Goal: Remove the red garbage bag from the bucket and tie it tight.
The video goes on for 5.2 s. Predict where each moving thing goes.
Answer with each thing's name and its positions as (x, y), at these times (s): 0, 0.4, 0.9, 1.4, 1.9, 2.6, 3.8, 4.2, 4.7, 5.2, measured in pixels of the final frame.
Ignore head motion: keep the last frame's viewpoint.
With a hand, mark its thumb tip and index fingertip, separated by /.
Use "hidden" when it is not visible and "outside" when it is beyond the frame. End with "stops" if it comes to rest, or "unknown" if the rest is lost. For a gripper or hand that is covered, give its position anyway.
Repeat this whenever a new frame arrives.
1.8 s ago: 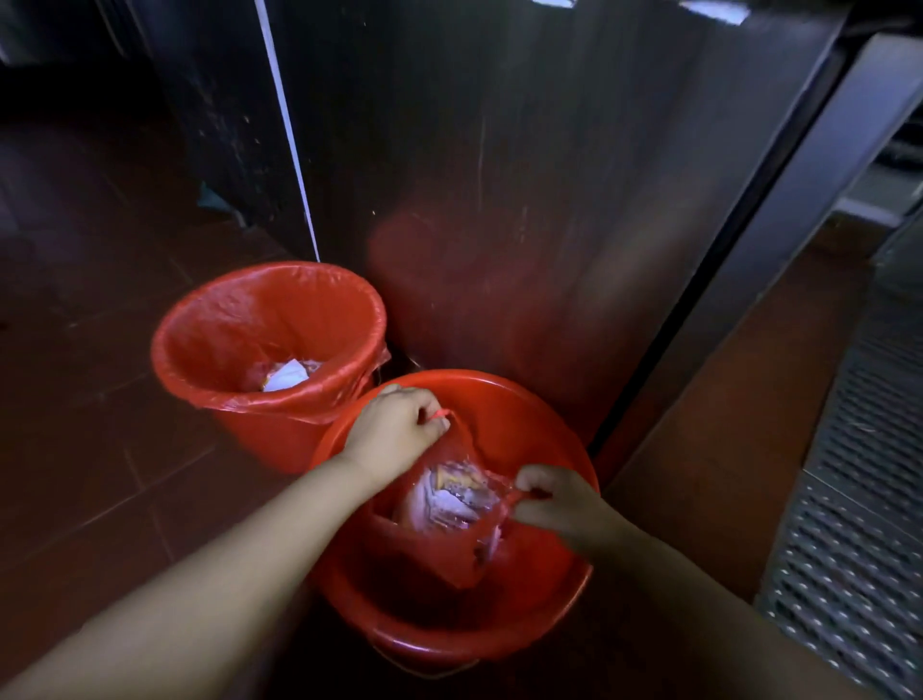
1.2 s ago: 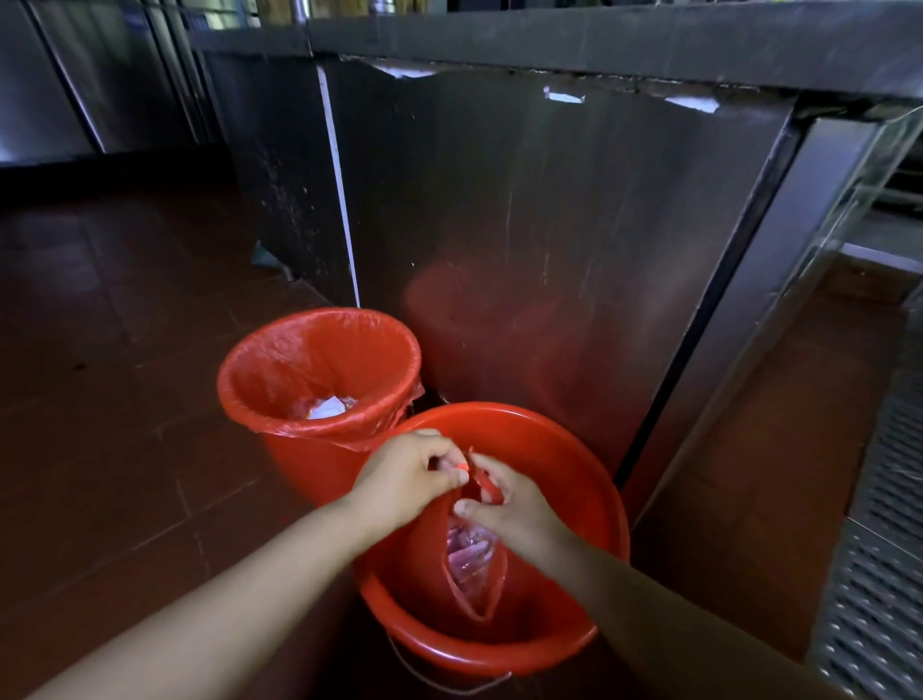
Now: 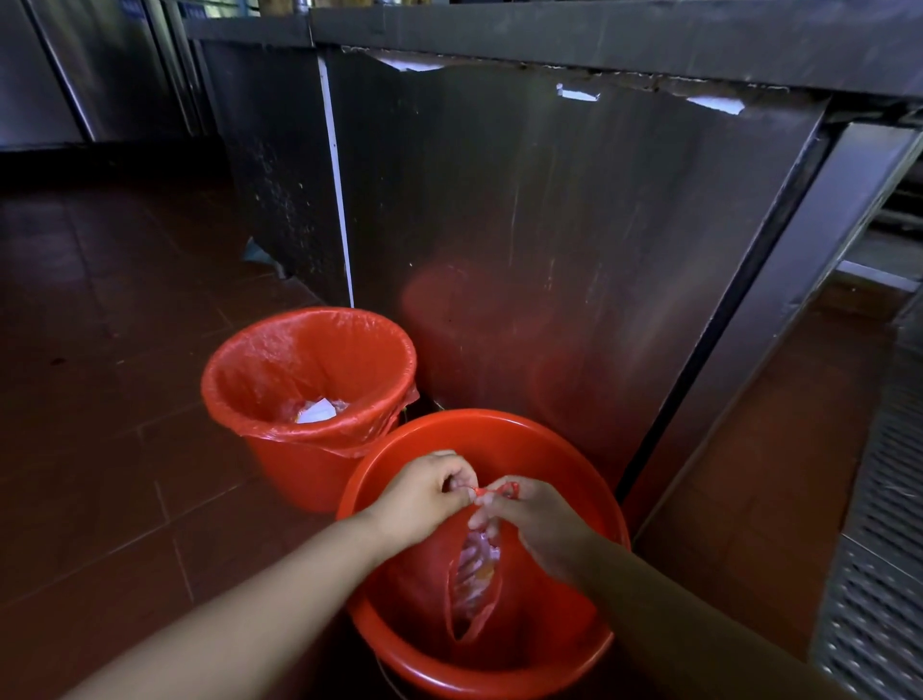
red garbage bag: (469, 577) (475, 564) (481, 573) (475, 582) (504, 541) (457, 648) (501, 661) (472, 616) (446, 583) (458, 567)
left hand: (471, 491)/(474, 495) (462, 519)/(469, 511) (486, 512)/(497, 512) (414, 487)/(411, 497) (417, 351)/(416, 356) (430, 428)/(438, 430) (419, 390)/(417, 392) (424, 435)/(424, 435) (465, 466)/(489, 446) (484, 433)/(484, 445)
right hand: (477, 502)/(475, 505) (477, 524)/(485, 511) (497, 503)/(510, 510) (518, 527)/(531, 537) (564, 370)/(569, 389) (552, 394)/(545, 410) (444, 493)/(455, 491) (492, 449)/(484, 460) (462, 474)/(489, 474) (499, 436)/(521, 444)

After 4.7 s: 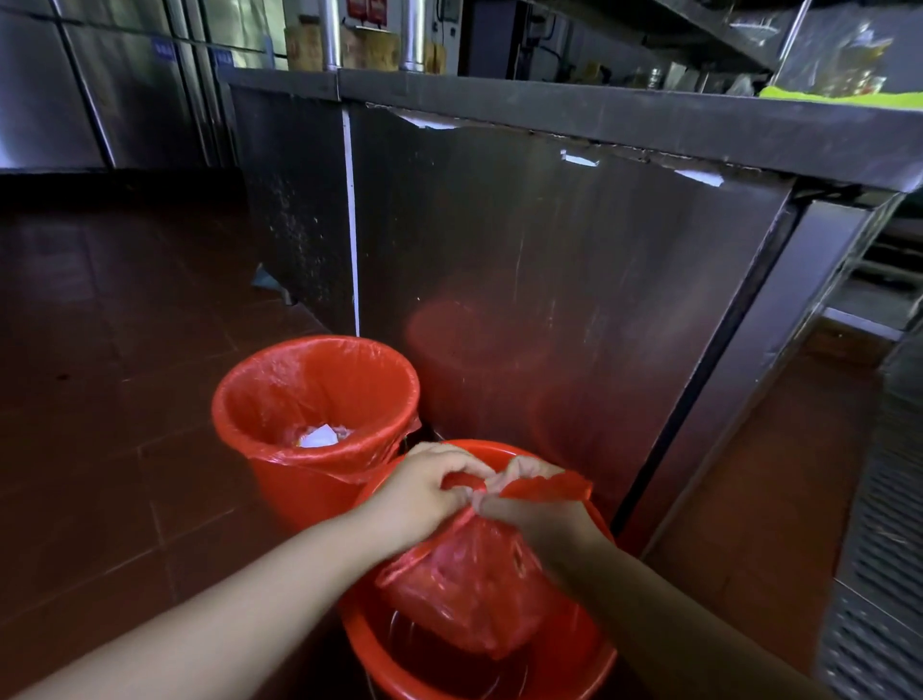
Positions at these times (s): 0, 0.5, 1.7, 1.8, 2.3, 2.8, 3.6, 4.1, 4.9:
red garbage bag: (473, 580) (482, 568) (454, 557) (406, 545) outside outside outside stops
red garbage bag: (317, 411) (317, 411) (317, 411) (317, 411) (317, 411) (280, 408) (212, 499) (188, 529) (210, 528)
smaller red plastic bucket: (316, 427) (316, 427) (316, 427) (316, 427) (316, 427) (283, 424) (217, 497) (191, 529) (192, 540)
left hand: (469, 494)/(492, 476) (488, 463)/(488, 474) (413, 458)/(412, 460) (388, 430)/(386, 433) (88, 448)/(80, 450) outside (151, 552)/(164, 536) (192, 592)/(179, 608) (130, 565)/(117, 556)
right hand: (467, 501)/(493, 501) (503, 465)/(523, 474) (502, 455)/(505, 466) (480, 426)/(483, 436) (216, 414)/(208, 417) (237, 473)/(232, 461) (280, 559)/(252, 545) (243, 576)/(228, 580) (276, 476)/(288, 484)

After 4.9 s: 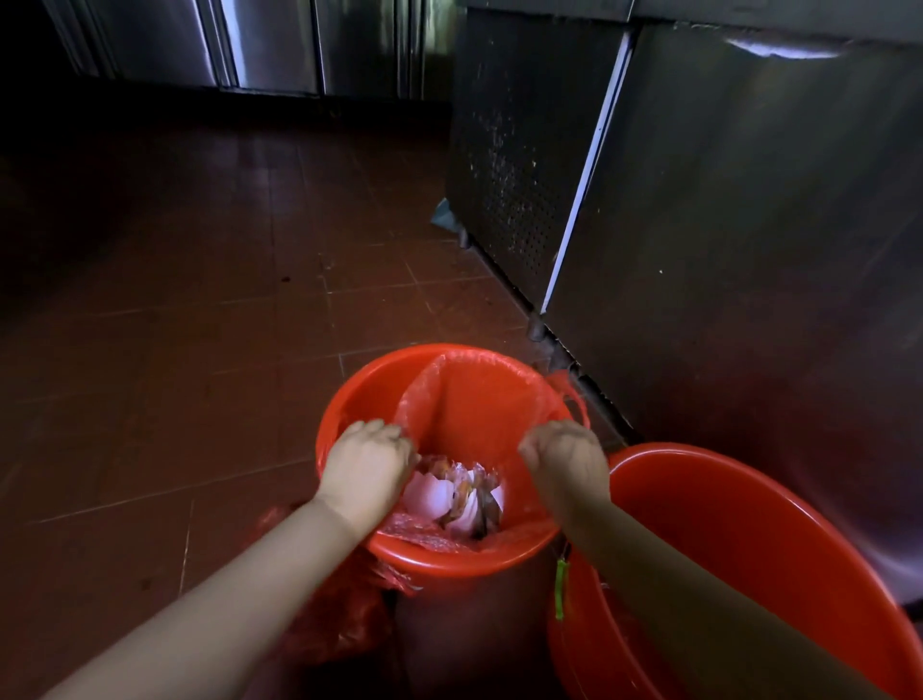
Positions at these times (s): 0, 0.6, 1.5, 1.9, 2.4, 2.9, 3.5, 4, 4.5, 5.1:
red garbage bag: (459, 469) (458, 477) (445, 485) (454, 489) (462, 487) (453, 492) (437, 486) (438, 484) (448, 455) (466, 494)
left hand: (397, 482)/(393, 472) (344, 422)/(317, 413) (416, 381)/(421, 379) (423, 385)/(441, 378) (461, 441)/(464, 438) (460, 417)/(481, 396) (356, 396)/(349, 399) (407, 360)/(411, 367) (281, 296)/(285, 299) (489, 371)/(516, 379)
right hand: (524, 438)/(528, 447) (549, 419)/(553, 432) (471, 406)/(479, 349) (460, 396)/(451, 440) (469, 401)/(472, 395) (500, 435)/(486, 431) (535, 450)/(544, 456) (544, 384)/(540, 403) (623, 362)/(630, 381) (499, 285)/(493, 309)

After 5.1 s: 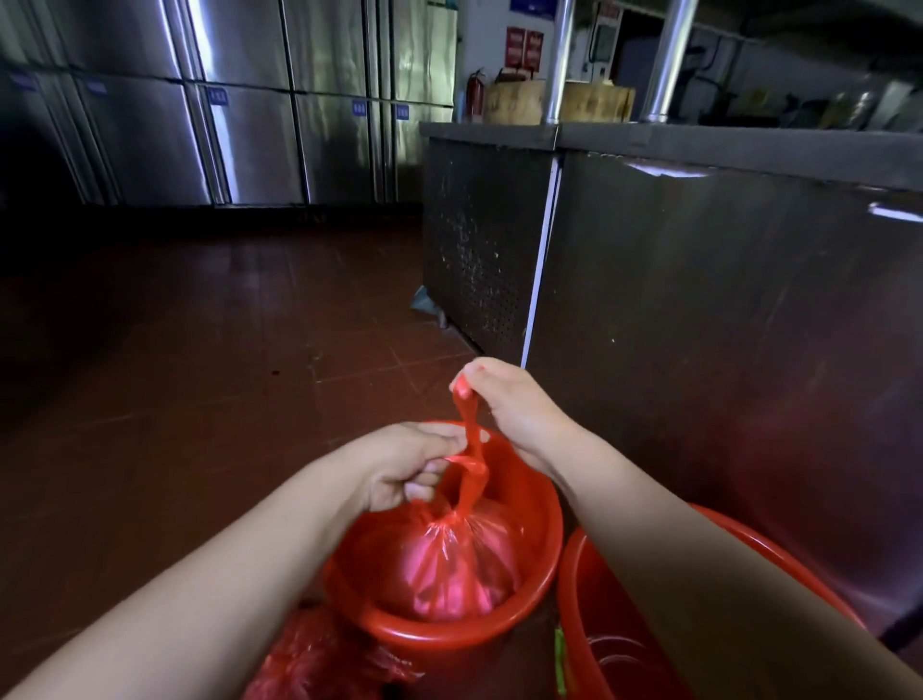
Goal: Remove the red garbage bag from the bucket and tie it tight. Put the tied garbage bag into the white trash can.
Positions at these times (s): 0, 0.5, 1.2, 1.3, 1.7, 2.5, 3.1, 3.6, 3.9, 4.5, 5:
red garbage bag: (450, 560) (446, 563) (429, 556) (431, 551) (434, 559) (439, 559) (430, 555) (434, 547) (436, 554) (258, 511) outside
left hand: (462, 445)/(484, 449) (409, 392)/(406, 383) (359, 406)/(375, 403) (353, 426)/(359, 427) (383, 491)/(369, 490) (438, 486)/(439, 484) (442, 483)/(445, 482) (388, 490)/(388, 490) (400, 490)/(398, 488) (181, 362)/(190, 365) (117, 675)/(119, 664)
right hand: (462, 372)/(457, 393) (450, 492)/(450, 465) (432, 491)/(424, 494) (443, 476)/(437, 474) (437, 477)/(441, 473) (453, 491)/(466, 479) (450, 481)/(460, 479) (475, 476)/(486, 489) (483, 485)/(485, 496) (309, 346)/(303, 359) (130, 619)/(124, 621)

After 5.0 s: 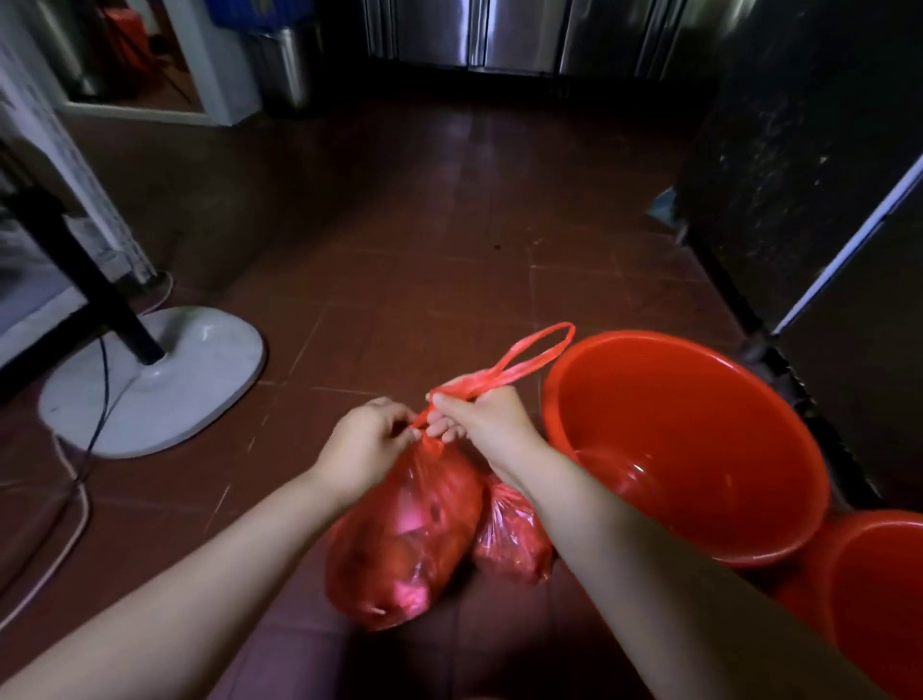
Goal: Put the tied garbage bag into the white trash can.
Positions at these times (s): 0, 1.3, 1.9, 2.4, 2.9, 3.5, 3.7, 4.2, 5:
red garbage bag: (511, 531) (444, 533) outside outside outside outside outside outside outside
red garbage bag: (404, 531) (321, 583) outside outside outside outside outside outside outside
left hand: (414, 435)/(415, 428) (265, 560)/(261, 541) outside outside outside outside outside outside outside
right hand: (434, 401)/(433, 400) (451, 503)/(470, 491) outside outside outside outside outside outside outside

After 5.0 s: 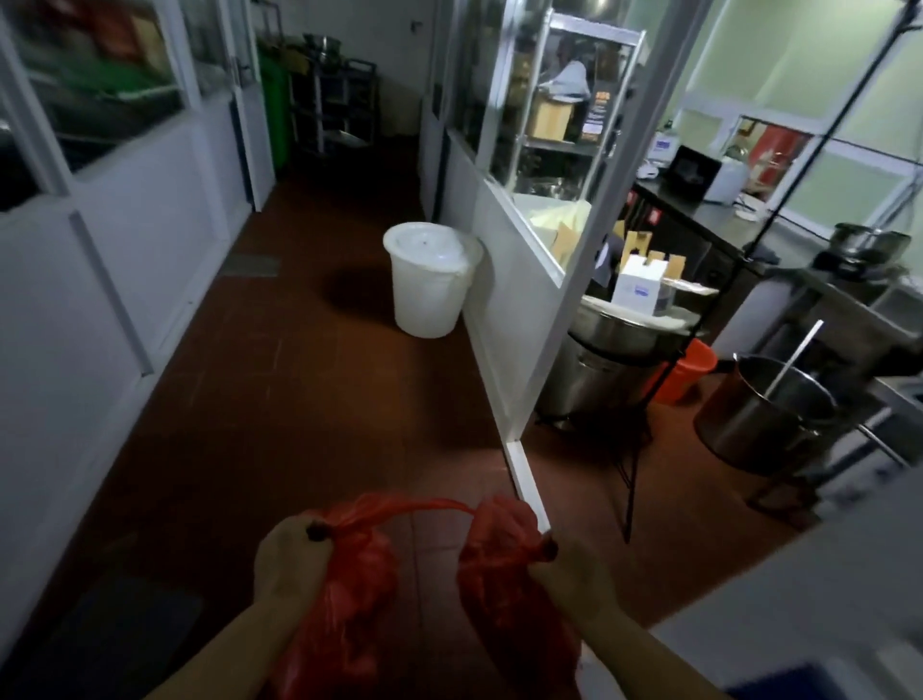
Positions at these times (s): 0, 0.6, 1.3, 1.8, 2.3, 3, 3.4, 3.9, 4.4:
red garbage bag: (512, 592) (454, 334) (441, 250) (398, 248) (378, 296) (377, 316) (379, 317) (379, 299) (381, 298)
red garbage bag: (346, 603) (371, 341) (387, 254) (362, 246) (351, 296) (351, 321) (350, 319) (357, 303) (359, 309)
left hand: (328, 537)/(334, 525) (363, 312)/(361, 309) (375, 241)/(373, 239) (359, 245)/(357, 244) (351, 298)/(350, 297) (360, 322)/(350, 316) (370, 321)/(369, 319) (386, 305)/(387, 304) (387, 313)/(387, 310)
right hand: (533, 572)/(535, 565) (468, 324)/(469, 320) (447, 247)/(449, 248) (405, 245)/(408, 247) (384, 296)/(386, 297) (389, 318)/(389, 318) (401, 317)/(399, 315) (391, 304)/(393, 301) (393, 304)/(395, 300)

